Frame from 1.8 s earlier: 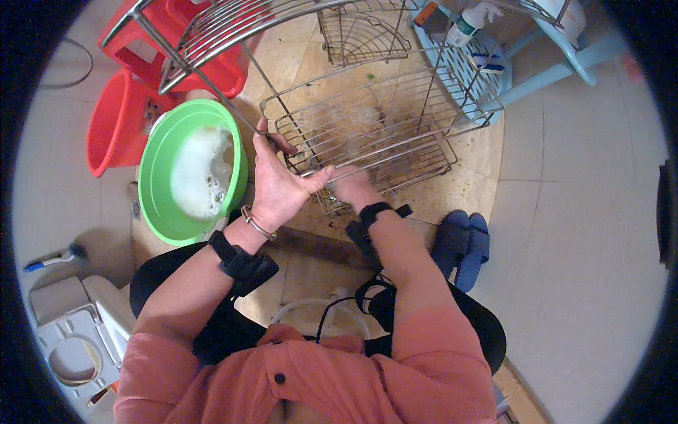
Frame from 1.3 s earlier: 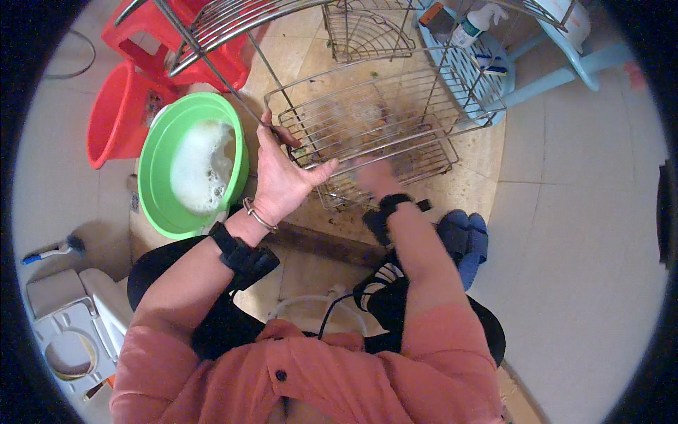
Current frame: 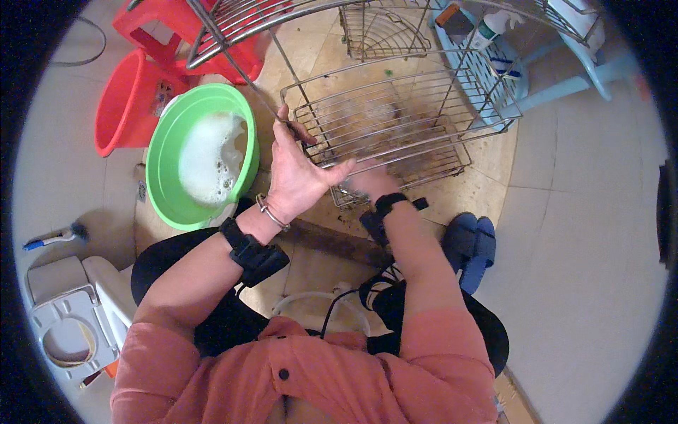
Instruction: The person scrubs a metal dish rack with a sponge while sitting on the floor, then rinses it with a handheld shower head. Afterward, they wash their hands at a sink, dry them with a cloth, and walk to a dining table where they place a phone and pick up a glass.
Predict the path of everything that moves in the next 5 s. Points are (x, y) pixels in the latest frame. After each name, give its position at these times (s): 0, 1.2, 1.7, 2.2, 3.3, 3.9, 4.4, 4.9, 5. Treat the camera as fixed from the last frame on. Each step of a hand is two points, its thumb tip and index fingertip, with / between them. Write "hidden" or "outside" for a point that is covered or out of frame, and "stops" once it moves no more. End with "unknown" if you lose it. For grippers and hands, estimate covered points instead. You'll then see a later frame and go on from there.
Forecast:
gray scouring sponge: (349, 184) (402, 154) (402, 153) (377, 155) (335, 188) (346, 186) (395, 134) (409, 139) (379, 143)
right hand: (347, 168)/(352, 161) (403, 155)/(404, 149) (407, 157)/(410, 145) (382, 154)/(384, 152) (342, 182)/(340, 176) (353, 165)/(355, 162) (394, 146)/(397, 145) (412, 140)/(414, 140) (380, 147)/(384, 144)

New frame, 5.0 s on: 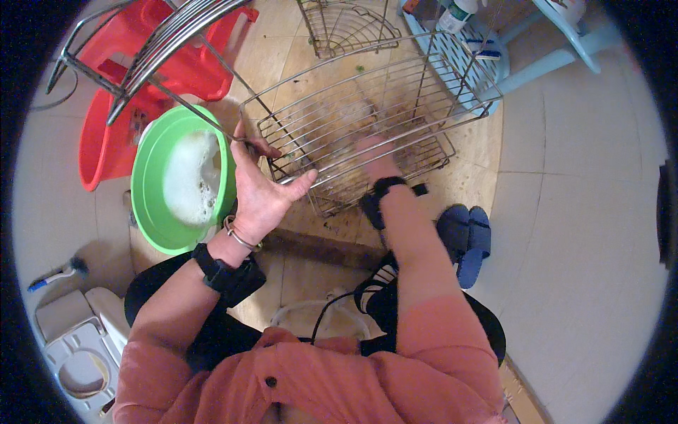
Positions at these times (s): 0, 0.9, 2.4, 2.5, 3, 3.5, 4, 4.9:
gray scouring sponge: (357, 143) (331, 160) hidden hidden hidden (393, 137) (406, 130) (344, 147)
right hand: (358, 147)/(362, 143) (333, 155)/(335, 153) (381, 158)/(382, 151) (351, 176)/(349, 168) (376, 159)/(378, 156) (401, 144)/(404, 144) (407, 137)/(411, 136) (351, 157)/(351, 156)

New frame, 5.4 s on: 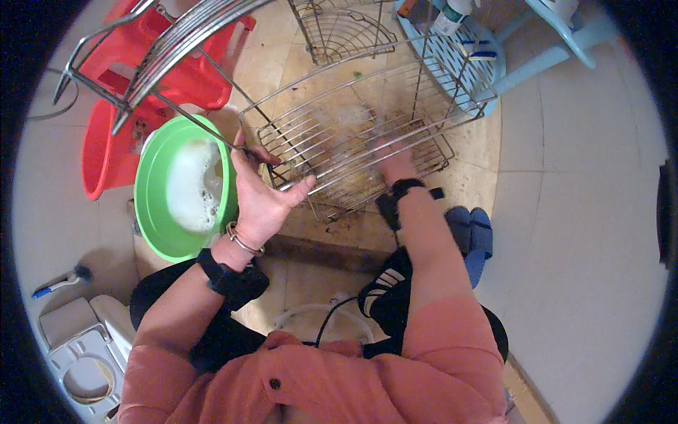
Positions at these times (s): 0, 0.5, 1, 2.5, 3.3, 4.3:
large tiered metal dish rack: (347, 114) (346, 115) (346, 114) (346, 116) (349, 112) (353, 96)
gray scouring sponge: (373, 144) (370, 139) (380, 139) (337, 185) (403, 151) (333, 176)
right hand: (362, 153)/(363, 150) (352, 164)/(354, 158) (388, 150)/(387, 146) (346, 183)/(349, 179) (406, 148)/(409, 150) (340, 175)/(343, 176)

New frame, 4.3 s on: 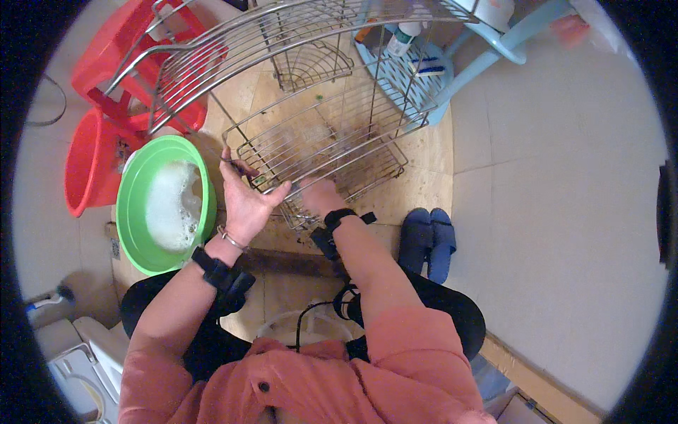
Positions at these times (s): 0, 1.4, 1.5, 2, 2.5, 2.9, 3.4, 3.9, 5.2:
large tiered metal dish rack: (316, 119) (337, 104) (338, 100) (341, 106) (347, 99) (344, 103) (351, 109) stops
gray scouring sponge: (299, 193) (463, 171) (460, 170) (435, 151) (368, 134) (315, 144) (313, 158) (311, 155) hidden
left hand: (287, 183)/(229, 146) (296, 176)/(251, 129) (295, 174)/(246, 125) (285, 182)/(247, 127) (256, 169)/(227, 114) (276, 184)/(243, 155) (285, 188)/(276, 196) (283, 192)/(275, 197) (284, 198)/(280, 204)
right hand: (305, 192)/(308, 193) (461, 180)/(467, 177) (459, 179)/(466, 174) (431, 164)/(438, 152) (364, 151)/(380, 124) (313, 152)/(324, 136) (319, 152)/(313, 140) (323, 155)/(319, 142) (296, 152)/(298, 144)

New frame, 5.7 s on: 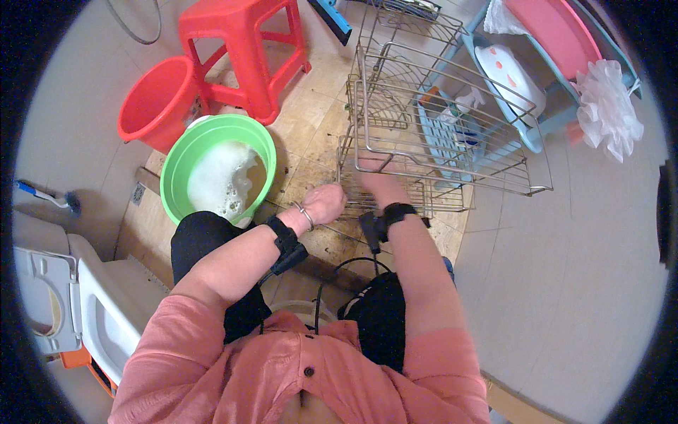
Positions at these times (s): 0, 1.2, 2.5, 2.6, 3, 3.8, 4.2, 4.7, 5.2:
gray scouring sponge: hidden (358, 162) (403, 166) (375, 147) (346, 142) (358, 139) (366, 144) (410, 156) (411, 152)
left hand: (343, 199)/(333, 203) (350, 207)/(348, 209) (355, 205)/(352, 206) (353, 204)/(351, 205) (354, 203)/(348, 204) (354, 207)/(351, 207) (356, 204)/(353, 206) (357, 205)/(352, 208) (349, 206)/(347, 207)
right hand: (369, 170)/(372, 168) (364, 159)/(354, 146) (413, 174)/(402, 159) (391, 167)/(375, 146) (366, 152)/(347, 136) (374, 152)/(361, 131) (387, 157)/(368, 137) (407, 158)/(411, 144) (416, 149)/(418, 150)

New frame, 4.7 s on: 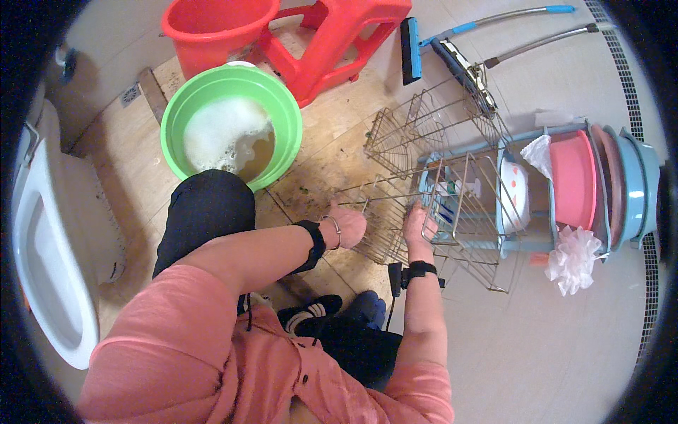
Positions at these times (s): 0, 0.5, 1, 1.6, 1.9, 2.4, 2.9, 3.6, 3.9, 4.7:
gray scouring sponge: (409, 214) (412, 212) (409, 208) hidden hidden hidden (403, 226) (371, 211) (405, 239) (397, 238)
right hand: (407, 214)/(415, 205) (418, 211)/(419, 213) (413, 210)/(412, 208) (444, 224)/(443, 230) (419, 213)/(418, 218) (454, 234)/(451, 238) (402, 231)/(406, 228) (383, 224)/(382, 211) (407, 247)/(404, 232) (400, 241)/(399, 228)

